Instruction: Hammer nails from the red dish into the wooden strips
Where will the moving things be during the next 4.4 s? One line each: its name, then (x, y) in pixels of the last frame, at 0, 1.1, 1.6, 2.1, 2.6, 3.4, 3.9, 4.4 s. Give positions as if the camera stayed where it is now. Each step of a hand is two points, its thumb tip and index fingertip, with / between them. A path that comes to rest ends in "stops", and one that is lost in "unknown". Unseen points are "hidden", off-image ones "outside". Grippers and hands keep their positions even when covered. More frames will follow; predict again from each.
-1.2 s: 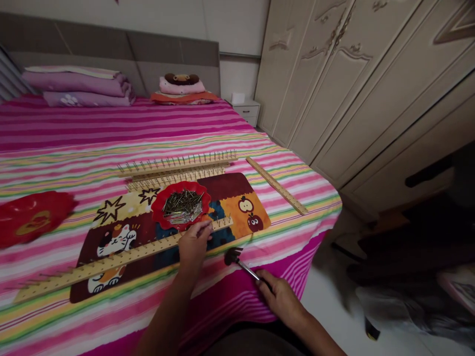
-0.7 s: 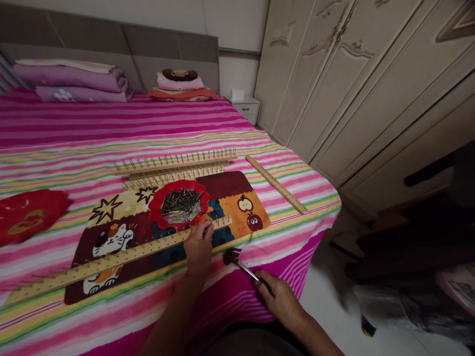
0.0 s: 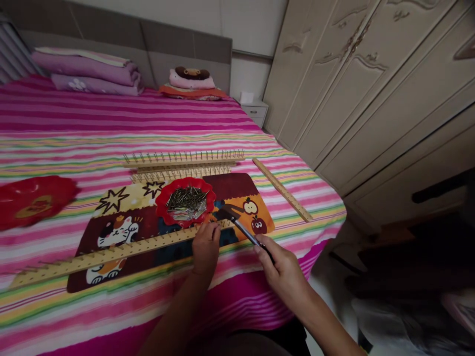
claw hammer: (246, 232) (246, 271) (246, 271) (246, 271) (246, 272) (243, 238) (245, 259) (247, 271)
metal nail: hidden hidden (182, 207) (208, 228) (208, 225) (210, 226) (207, 227) hidden
left hand: (217, 227)/(220, 228) (175, 217)/(180, 217) (182, 211)/(183, 207) (208, 230)/(208, 227) (209, 226)/(209, 223) (211, 227)/(213, 228) (207, 231)/(210, 229) (176, 216)/(178, 218)
right hand: (258, 249)/(251, 239) (257, 282)/(255, 290) (256, 283)/(254, 290) (258, 283)/(255, 291) (258, 284)/(253, 287) (254, 256)/(248, 246) (258, 275)/(251, 272) (257, 283)/(254, 290)

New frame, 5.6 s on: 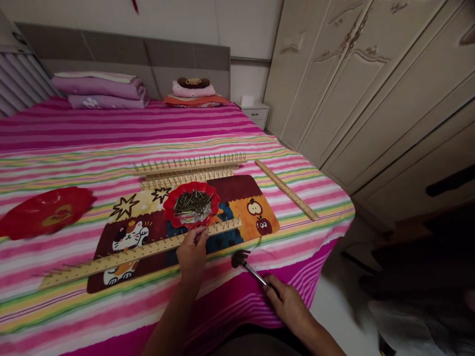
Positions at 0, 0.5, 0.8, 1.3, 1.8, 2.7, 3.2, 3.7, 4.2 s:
claw hammer: (254, 273) (251, 262) (236, 235) (251, 271) (251, 274) (250, 275) (250, 275) (228, 235) (248, 268)
left hand: (206, 230)/(205, 229) (209, 231)/(210, 230) (208, 233)/(210, 232) (200, 230)/(201, 227) (187, 218)/(189, 221) (199, 233)/(198, 233) (200, 233)/(201, 232) (201, 235)/(203, 233) (192, 232)/(194, 229)
right hand: (265, 284)/(262, 290) (262, 276)/(256, 274) (247, 249)/(241, 244) (263, 283)/(258, 284) (262, 285)/(259, 291) (261, 286)/(258, 291) (261, 287)/(257, 292) (239, 250)/(234, 247) (259, 279)/(254, 282)

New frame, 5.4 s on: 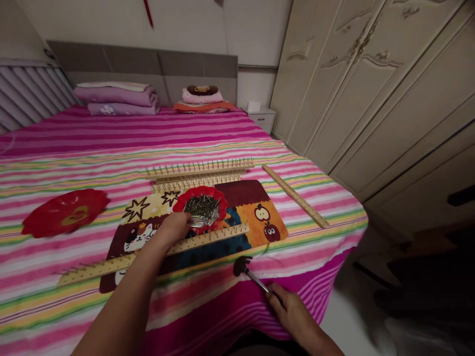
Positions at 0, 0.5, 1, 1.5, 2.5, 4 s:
claw hammer: (256, 280) (256, 280) (255, 279) (256, 282) (245, 271) (255, 279)
left hand: (190, 223)/(192, 224) (193, 223)/(196, 224) (191, 222)/(192, 225) (199, 242)/(198, 242) (201, 243)/(203, 242) (195, 227)/(197, 228)
right hand: (267, 291)/(267, 301) (267, 291)/(265, 299) (267, 292)/(265, 300) (267, 293)/(265, 301) (257, 285)/(251, 288) (267, 291)/(269, 303)

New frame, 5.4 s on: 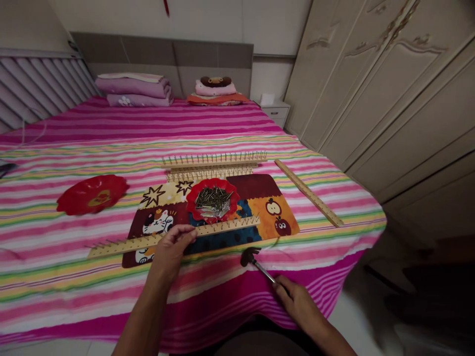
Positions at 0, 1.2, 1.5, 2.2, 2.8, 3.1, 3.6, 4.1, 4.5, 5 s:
claw hammer: (263, 271) (250, 259) (230, 237) (264, 271) stops
metal nail: (195, 230) (205, 229) (205, 230) hidden hidden hidden hidden hidden hidden hidden
left hand: (196, 232)/(192, 229) (206, 230)/(207, 230) (206, 233)/(208, 232) (202, 213)/(203, 214) (199, 205)/(201, 205) (202, 206)/(203, 210) (199, 205)/(197, 209) (202, 203)/(200, 200) (199, 199)/(201, 199) (201, 207)/(203, 207)
right hand: (274, 283)/(274, 293) (261, 273)/(256, 276) (242, 248)/(239, 249) (275, 283)/(277, 294) (274, 281)/(276, 293) (274, 281)/(277, 293) (274, 280)/(277, 293) stops

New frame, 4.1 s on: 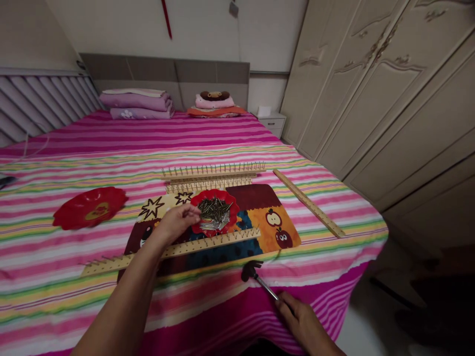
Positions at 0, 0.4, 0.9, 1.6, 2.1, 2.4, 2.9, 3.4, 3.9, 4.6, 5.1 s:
claw hammer: (264, 285) (264, 285) (264, 285) (264, 286) (264, 285) (264, 285) (265, 287) (264, 287) (265, 287) (260, 288) (221, 255)
metal nail: hidden hidden hidden hidden hidden hidden (203, 225) (199, 248) (194, 248) (197, 245) (197, 246)
left hand: (203, 215)/(201, 213) (199, 211)/(202, 211) (202, 219)/(203, 219) (200, 221)/(205, 222) (201, 222)/(202, 226) (200, 222)/(200, 227) (203, 231)/(203, 223) (198, 250)/(198, 245) (196, 249)/(192, 247) (198, 247)/(199, 247) (198, 251)/(202, 250)
right hand: (277, 298)/(277, 311) (276, 299)/(277, 312) (276, 300)/(277, 312) (276, 299)/(276, 311) (276, 299)/(277, 312) (276, 299)/(278, 312) (276, 299)/(276, 311) (276, 300)/(275, 310) (275, 300)/(274, 309) (271, 301)/(268, 307) (233, 266)/(229, 265)

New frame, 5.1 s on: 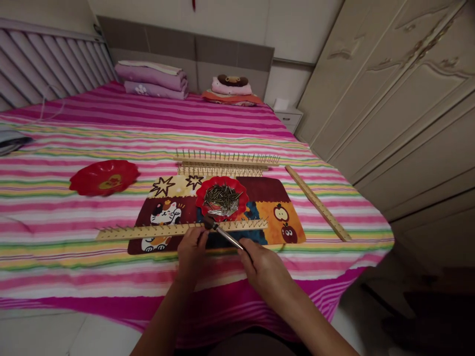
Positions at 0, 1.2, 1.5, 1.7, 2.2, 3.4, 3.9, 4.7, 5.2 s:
claw hammer: (230, 238) (265, 275) (265, 275) (266, 276) (265, 276) (242, 249) (240, 258) (268, 275) (268, 275)
metal nail: hidden hidden (215, 202) (214, 202) (195, 223) (199, 227) (200, 227) hidden hidden
left hand: (206, 232)/(209, 232) (212, 206)/(212, 211) (214, 206)/(211, 209) (216, 205)/(212, 206) (195, 228)/(193, 221) (200, 229)/(201, 230) (200, 230)/(202, 230) (215, 209)/(217, 211) (213, 204)/(211, 205)
right hand: (242, 251)/(237, 249) (278, 289)/(274, 295) (277, 289)/(274, 297) (277, 290)/(273, 297) (276, 290)/(272, 295) (254, 263)/(248, 264) (255, 269)/(248, 270) (280, 289)/(279, 300) (279, 288)/(277, 299)

